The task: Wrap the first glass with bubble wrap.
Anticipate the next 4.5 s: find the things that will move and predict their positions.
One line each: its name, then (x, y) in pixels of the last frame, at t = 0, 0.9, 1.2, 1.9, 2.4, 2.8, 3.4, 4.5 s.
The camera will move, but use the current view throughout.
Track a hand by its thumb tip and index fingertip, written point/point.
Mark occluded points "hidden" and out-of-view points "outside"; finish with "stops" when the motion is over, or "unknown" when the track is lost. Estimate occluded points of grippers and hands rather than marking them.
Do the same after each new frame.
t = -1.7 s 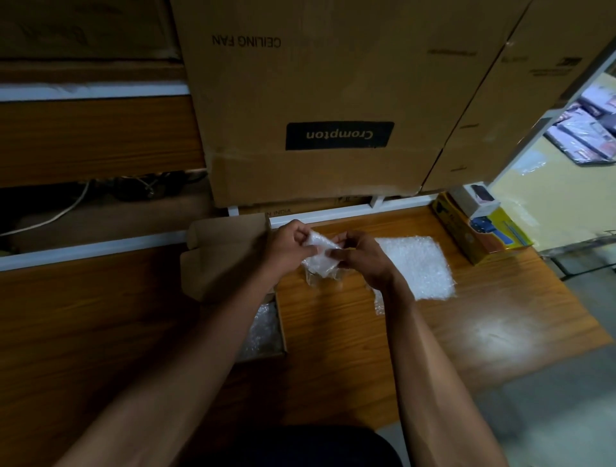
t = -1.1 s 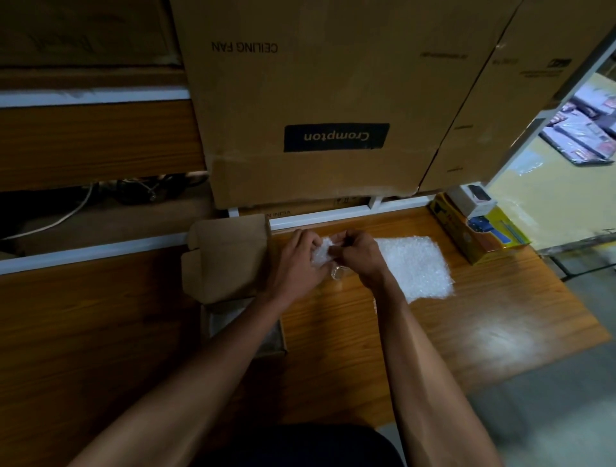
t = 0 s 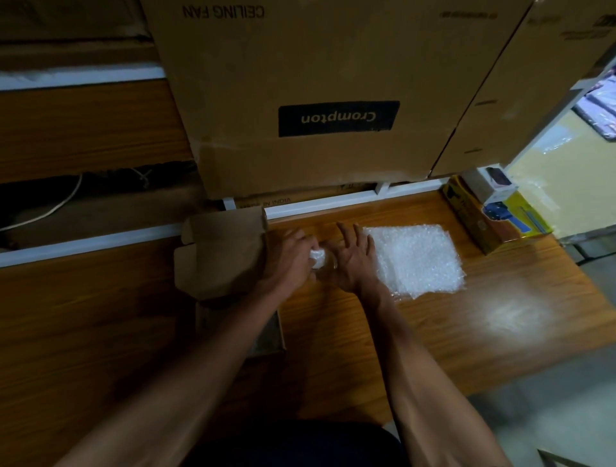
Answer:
bubble wrap piece: hidden hidden hidden hidden hidden (420, 258) (418, 252) (395, 242)
left hand: (314, 262)/(317, 244) (324, 281)/(324, 259) (323, 284)/(321, 268) (323, 289)/(323, 269) (323, 275)/(326, 255) (352, 249)/(363, 243) (407, 261)/(391, 251) (377, 230)/(388, 228)
right hand: (315, 275)/(320, 242) (318, 274)/(322, 241) (318, 274)/(323, 241) (318, 274)/(323, 243) (317, 280)/(325, 238) (390, 252)/(394, 241) (416, 270)/(421, 270) (408, 244)/(387, 248)

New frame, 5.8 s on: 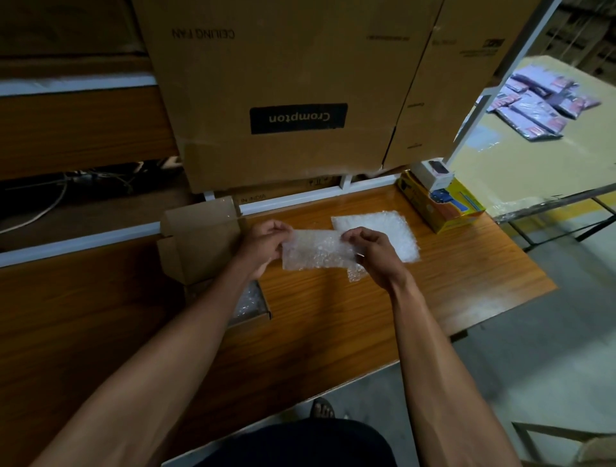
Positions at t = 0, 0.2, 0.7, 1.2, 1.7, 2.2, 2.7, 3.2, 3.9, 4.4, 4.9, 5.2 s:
bubble wrap piece: (317, 249) (319, 252) (317, 253) (324, 260) (320, 252) (318, 253) (316, 244) (305, 230) (284, 230) (290, 238) (291, 247) (292, 246)
left hand: (290, 235)/(292, 232) (293, 240)/(298, 232) (309, 240)/(309, 231) (302, 236)/(311, 239) (305, 239)/(306, 228) (296, 239)/(303, 238) (304, 239)/(303, 228) (297, 227)/(301, 222) (278, 226)/(284, 212) (283, 239)/(291, 231) (291, 259)/(299, 238) (288, 250)/(297, 236)
right hand: (348, 240)/(343, 241) (338, 244)/(344, 225) (320, 242)/(323, 227) (331, 248)/(323, 241) (329, 240)/(324, 233) (329, 245)/(324, 243) (332, 229)/(322, 229) (321, 230)/(314, 228) (294, 239)/(297, 228) (287, 249)/(295, 229) (290, 258)/(292, 229) (291, 255)/(292, 228)

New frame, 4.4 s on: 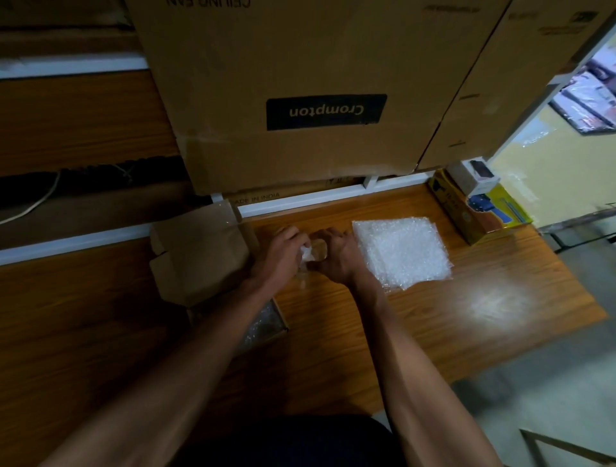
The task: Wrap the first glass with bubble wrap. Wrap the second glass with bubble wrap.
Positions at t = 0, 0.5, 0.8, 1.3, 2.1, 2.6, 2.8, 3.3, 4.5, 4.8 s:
left hand: (299, 254)/(309, 246) (308, 277)/(318, 253) (305, 268)/(315, 251) (314, 268)/(318, 251) (314, 275)/(312, 255) (312, 276)/(306, 262) (311, 281)/(309, 261) (306, 278)/(301, 256) (332, 243)/(343, 237) (371, 242)/(382, 234)
right hand: (303, 265)/(313, 241) (306, 275)/(309, 241) (307, 271)/(309, 239) (310, 271)/(312, 242) (312, 270)/(311, 241) (311, 269)/(312, 238) (309, 271)/(311, 236) (310, 272)/(311, 237) (375, 245)/(375, 232) (381, 261)/(398, 243)

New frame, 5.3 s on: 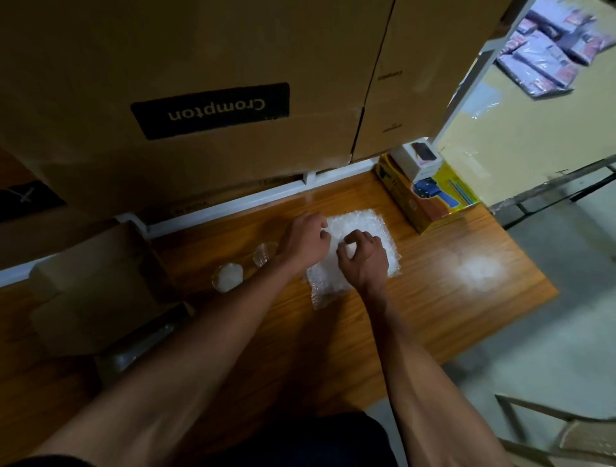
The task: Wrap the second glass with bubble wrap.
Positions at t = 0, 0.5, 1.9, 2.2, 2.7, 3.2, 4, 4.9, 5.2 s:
bubble wrap piece: (346, 246) (323, 247) (237, 283) (236, 285) (239, 275) (237, 286) (235, 261) (227, 250) (229, 253)
left hand: (326, 232)/(326, 226) (324, 219)/(325, 217) (188, 228)/(204, 226) (228, 273)/(212, 247) (212, 274)/(205, 259) (197, 271)/(199, 266) (187, 236)/(195, 243) (220, 235)/(216, 224) (203, 223)/(216, 229)
right hand: (342, 245)/(347, 244) (324, 235)/(329, 230) (277, 245)/(294, 270) (279, 236)/(287, 265) (270, 255)/(275, 266) (286, 267)/(269, 258) (277, 231)/(277, 243) (237, 236)/(239, 226) (252, 234)/(238, 231)

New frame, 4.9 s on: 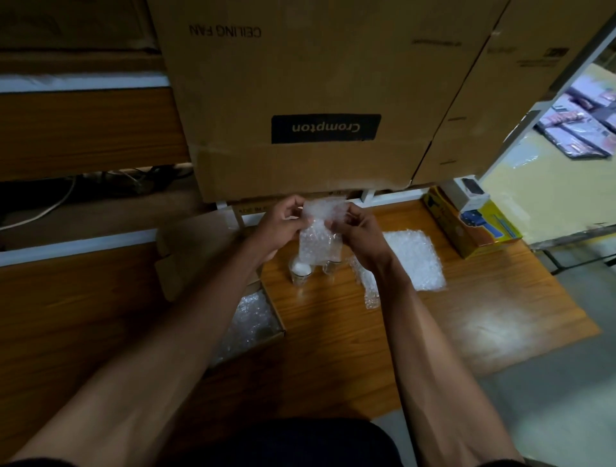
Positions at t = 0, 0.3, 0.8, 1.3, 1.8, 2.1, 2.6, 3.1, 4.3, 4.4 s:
bubble wrap piece: (321, 232) (324, 234) (321, 224) (318, 218) (323, 226) (326, 232) (333, 240) (333, 252) (337, 258) (337, 259)
left hand: (312, 223)/(312, 213) (301, 211)/(312, 217) (309, 216)/(306, 205) (308, 220)/(306, 207) (301, 219)/(313, 218) (320, 233)/(319, 220) (333, 240)/(330, 229) (335, 247)/(338, 241) (338, 263)/(344, 262) (336, 263)/(342, 260)
right hand: (327, 225)/(327, 218) (336, 226)/(329, 220) (329, 218)/(327, 217) (328, 223)/(329, 216) (328, 223)/(329, 212) (332, 231)/(335, 221) (340, 238)/(350, 233) (342, 252)/(344, 248) (334, 268)/(337, 243) (335, 266)/(337, 243)

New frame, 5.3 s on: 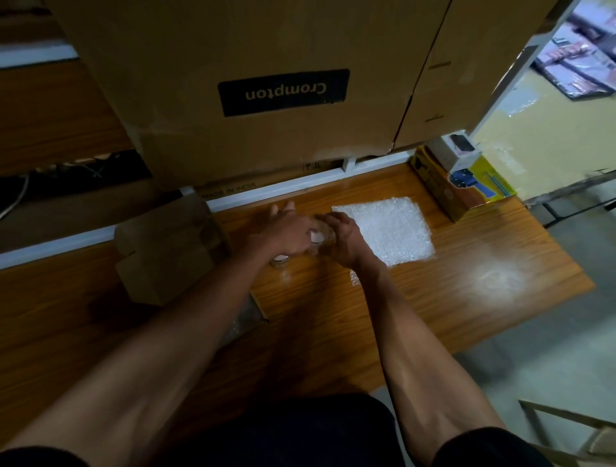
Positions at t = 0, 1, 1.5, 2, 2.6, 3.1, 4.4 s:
bubble wrap piece: (317, 237) (301, 241) stops
bubble wrap piece: hidden (389, 227) (380, 225) (364, 210) (334, 248) (319, 259) (301, 221)
left hand: (311, 235)/(322, 229) (365, 236)/(358, 214) (380, 214)/(378, 216) (342, 202)/(355, 197) (301, 233)/(307, 226) (273, 237)/(286, 239) (302, 207)/(302, 185)
right hand: (311, 250)/(321, 220) (381, 239)/(387, 235) (386, 226)/(394, 220) (376, 210)/(366, 211) (364, 240)/(361, 235) (356, 250)/(360, 248) (335, 204)/(318, 201)

